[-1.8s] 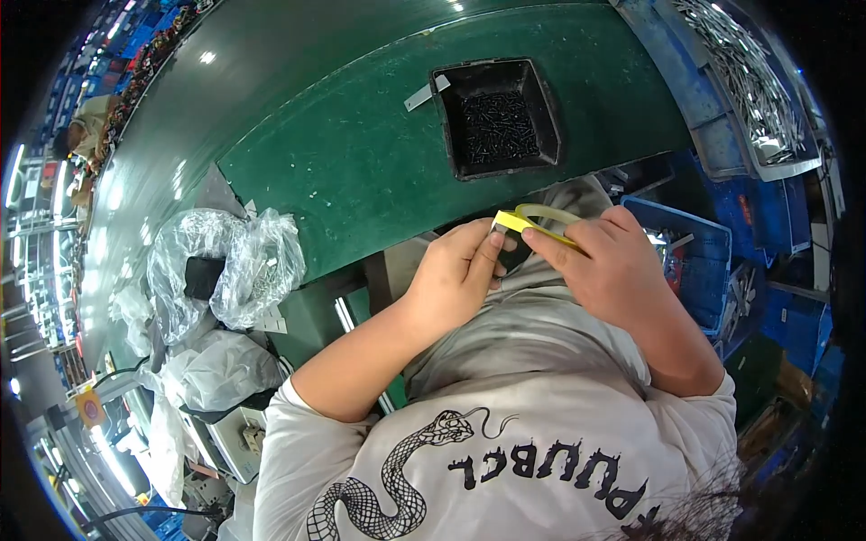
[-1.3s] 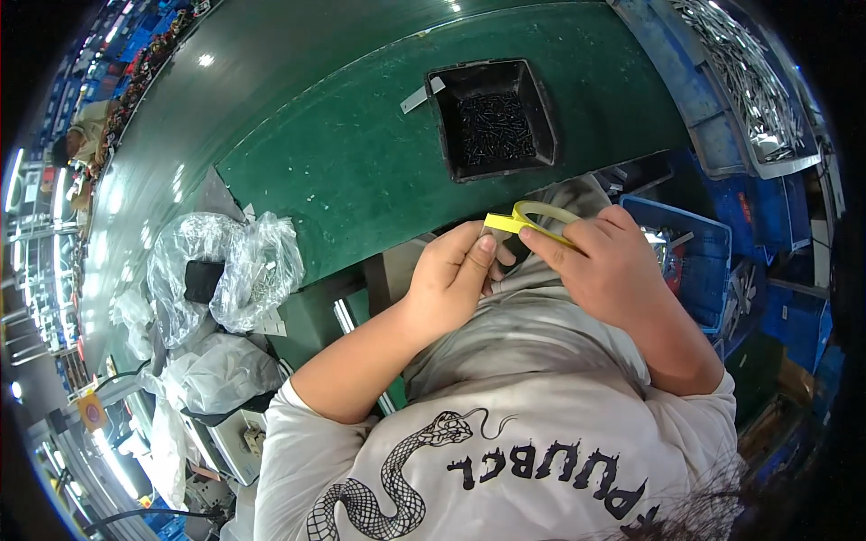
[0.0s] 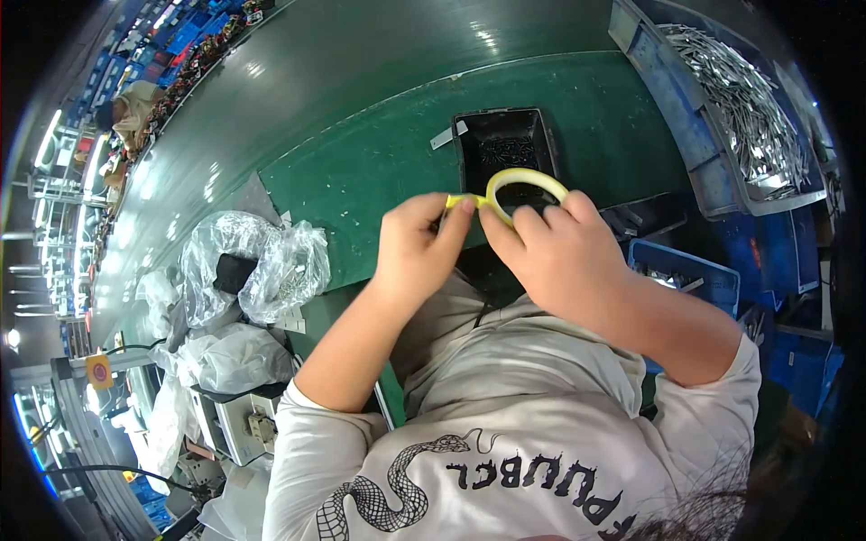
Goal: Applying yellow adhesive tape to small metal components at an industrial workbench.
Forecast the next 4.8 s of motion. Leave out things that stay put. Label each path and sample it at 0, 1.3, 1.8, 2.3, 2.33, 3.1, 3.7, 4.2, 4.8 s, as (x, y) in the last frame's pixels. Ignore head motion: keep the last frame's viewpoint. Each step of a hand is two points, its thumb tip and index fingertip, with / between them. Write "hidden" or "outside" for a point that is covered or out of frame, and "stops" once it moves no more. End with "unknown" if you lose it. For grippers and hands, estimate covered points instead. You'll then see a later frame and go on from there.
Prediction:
yellow tape roll: (526, 199) hidden hidden hidden hidden hidden (630, 155) stops
flat silver metal strip: (444, 220) (427, 188) (427, 191) (421, 188) (421, 188) (410, 183) (412, 240) (527, 315) hidden
left hand: (467, 206)/(462, 216) (454, 134)/(441, 149) (451, 128)/(442, 148) (455, 126)/(441, 141) (456, 126)/(441, 141) (419, 126)/(422, 146) (389, 185)/(415, 210) (527, 348)/(554, 283) (516, 296)/(522, 280)
right hand: (523, 249)/(494, 213) (489, 163)/(476, 142) (491, 151)/(477, 135) (494, 153)/(480, 137) (493, 152)/(480, 137) (500, 177)/(476, 149) (615, 198)/(610, 164) (539, 336)/(538, 323) (762, 215)/(765, 207)

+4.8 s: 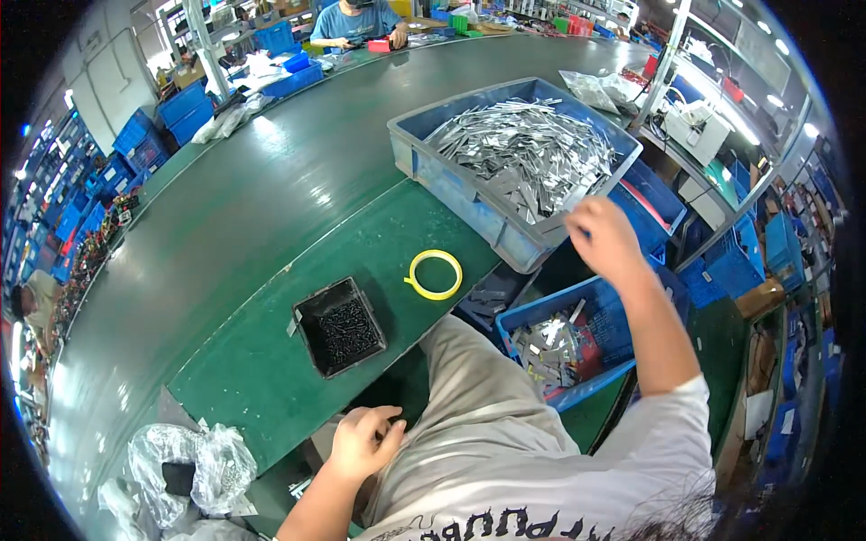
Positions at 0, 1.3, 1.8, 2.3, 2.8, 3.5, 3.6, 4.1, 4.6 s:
yellow tape roll: (436, 275) (436, 275) (436, 275) (433, 268) (410, 371) (401, 383) stops
flat silver metal strip: hidden (542, 162) (368, 397) (371, 396) (384, 397) (382, 401) stops
left hand: (398, 423)/(395, 410) (398, 416)/(396, 409) (368, 407)/(378, 379) (371, 394)/(380, 387) (385, 397)/(388, 396) (388, 398)/(397, 395) (387, 397)/(398, 396) (390, 395)/(401, 403) (388, 396)/(399, 412)
right hand: (573, 232)/(573, 224) (566, 160)/(568, 155) (408, 407)/(411, 401) (434, 284)/(438, 273) (435, 374)/(438, 369) (417, 391)/(421, 383) (416, 394)/(419, 384) (416, 398)/(418, 386) (421, 400)/(417, 387)

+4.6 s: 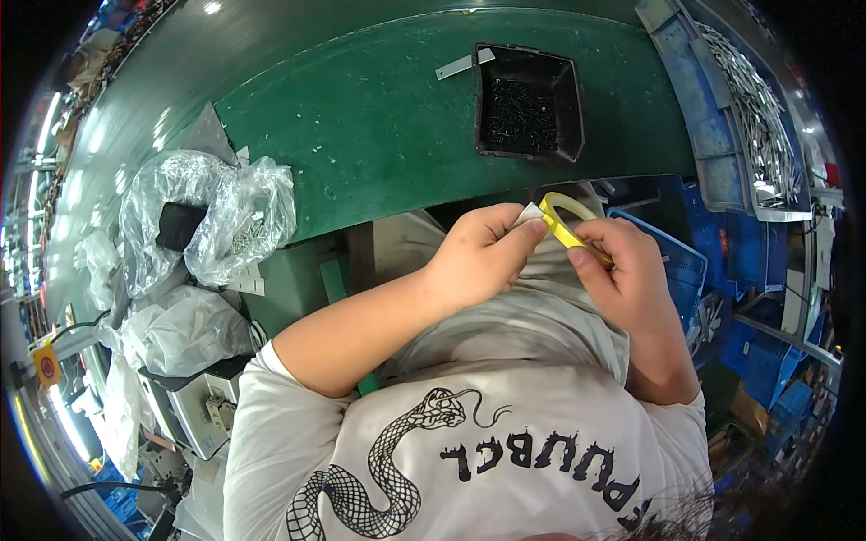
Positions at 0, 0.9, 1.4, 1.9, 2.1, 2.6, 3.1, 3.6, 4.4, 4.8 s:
yellow tape roll: (575, 225) (583, 224) (588, 223) (587, 227) (585, 229) (578, 221) (585, 222) (576, 218) (543, 99) (536, 87)
flat silver metal strip: (521, 226) (504, 229) (512, 233) (510, 254) (508, 246) (507, 232) (512, 237) (504, 244) (428, 142) (438, 98)
left hand: (539, 222)/(536, 248) (520, 230)/(516, 185) (522, 236)/(530, 196) (530, 239)/(531, 203) (529, 254)/(523, 204) (517, 228)/(521, 201) (518, 220)/(530, 199) (512, 216)/(519, 207) (468, 75)/(450, 81) (464, 66)/(445, 71)
right hand: (575, 252)/(581, 234) (585, 264)/(579, 235) (582, 268)/(574, 239) (583, 261)/(572, 234) (580, 264)/(567, 236) (576, 265)/(561, 233) (584, 262)/(565, 224) (578, 255)/(557, 219) (507, 127)/(496, 93) (496, 120)/(489, 88)

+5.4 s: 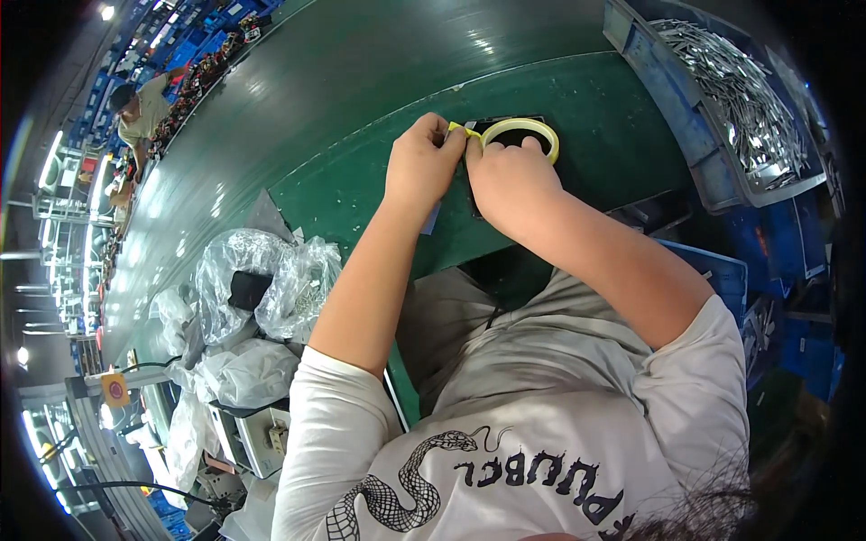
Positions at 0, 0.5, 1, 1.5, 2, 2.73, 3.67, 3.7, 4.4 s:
yellow tape roll: (520, 143) (512, 144) (518, 149) (629, 141) (630, 162) stops
flat silver metal strip: (437, 200) (437, 192) (432, 190) (433, 269) (459, 297) (669, 307) hidden hidden hidden
left hand: (460, 130)/(448, 141) (455, 129)/(442, 139) (442, 136)/(430, 150) (440, 215)/(426, 231) (448, 274)/(458, 260) (518, 314)/(500, 233) (508, 283)/(507, 242) (507, 282)/(506, 242) (504, 267)/(537, 275)
right hand: (489, 180)/(482, 150) (480, 182)/(477, 154) (483, 184)/(480, 156) (611, 166)/(600, 128) (577, 245)/(584, 200) (659, 302)/(677, 279) (714, 137)/(724, 137) (712, 133)/(721, 134) (690, 203)/(716, 183)

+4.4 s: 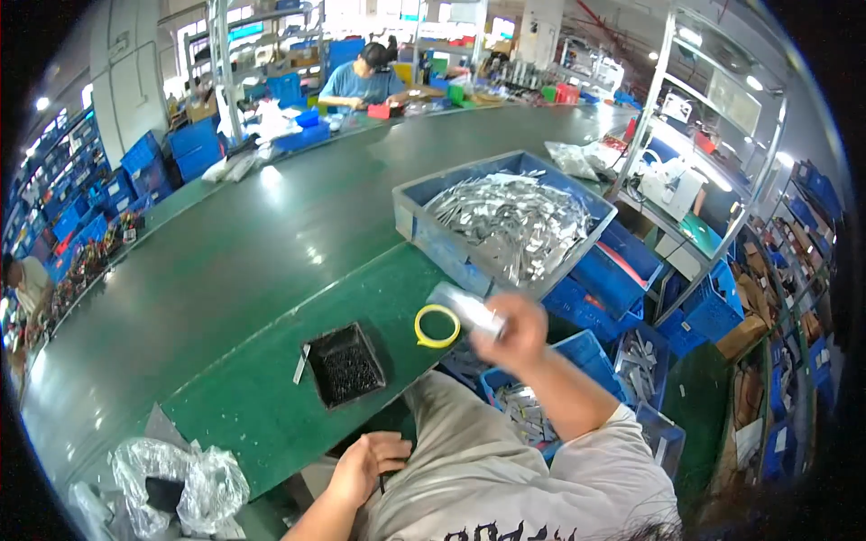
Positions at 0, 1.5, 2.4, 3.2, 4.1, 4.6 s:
yellow tape roll: (437, 326) (415, 417) (407, 418) (388, 426) (380, 428) (380, 427)
flat silver metal strip: (470, 310) (381, 436) (377, 439) (366, 451) stops
left hand: (367, 435)/(398, 434) (382, 430)/(394, 435) (381, 431)/(391, 437) (376, 435)/(383, 435) (399, 446)/(400, 442) (399, 445)/(398, 445)
right hand: (478, 334)/(491, 310) (427, 424)/(425, 416) (417, 430)/(414, 424) (418, 442)/(410, 434) (411, 446)/(399, 450) (412, 447)/(396, 450)

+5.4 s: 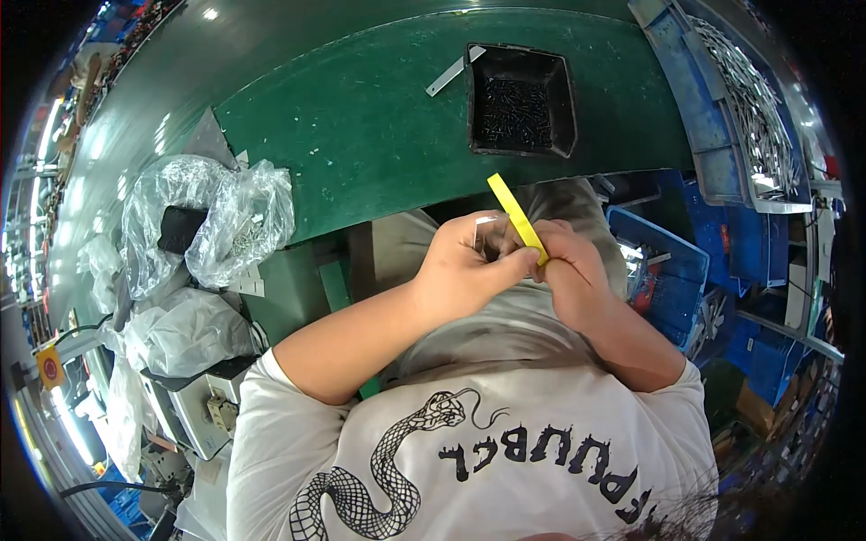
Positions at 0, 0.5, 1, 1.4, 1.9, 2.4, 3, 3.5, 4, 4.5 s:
yellow tape roll: (518, 219) (518, 216) (517, 219) (517, 217) (513, 214) (513, 215) (497, 208) (478, 205) (481, 205) (520, 247)
flat silver metal strip: (484, 237) (485, 231) (486, 231) (478, 225) (479, 227) (480, 227) (470, 229) (445, 208) (451, 212) (488, 230)
left hand: (536, 255)/(531, 254) (531, 251)/(518, 257) (530, 253)/(518, 257) (521, 238)/(518, 240) (523, 242)/(525, 243) (525, 248)/(527, 245) (506, 219)/(504, 227) (487, 224)/(491, 225) (488, 219)/(484, 229) (517, 240)/(509, 246)
right hand: (545, 269)/(532, 270) (547, 264)/(529, 270) (542, 266)/(528, 271) (541, 268)/(520, 271) (538, 260)/(502, 244) (528, 265)/(516, 258) (532, 248)/(535, 233) (528, 267)/(530, 258) (519, 262)/(529, 256) (538, 280)/(553, 277)

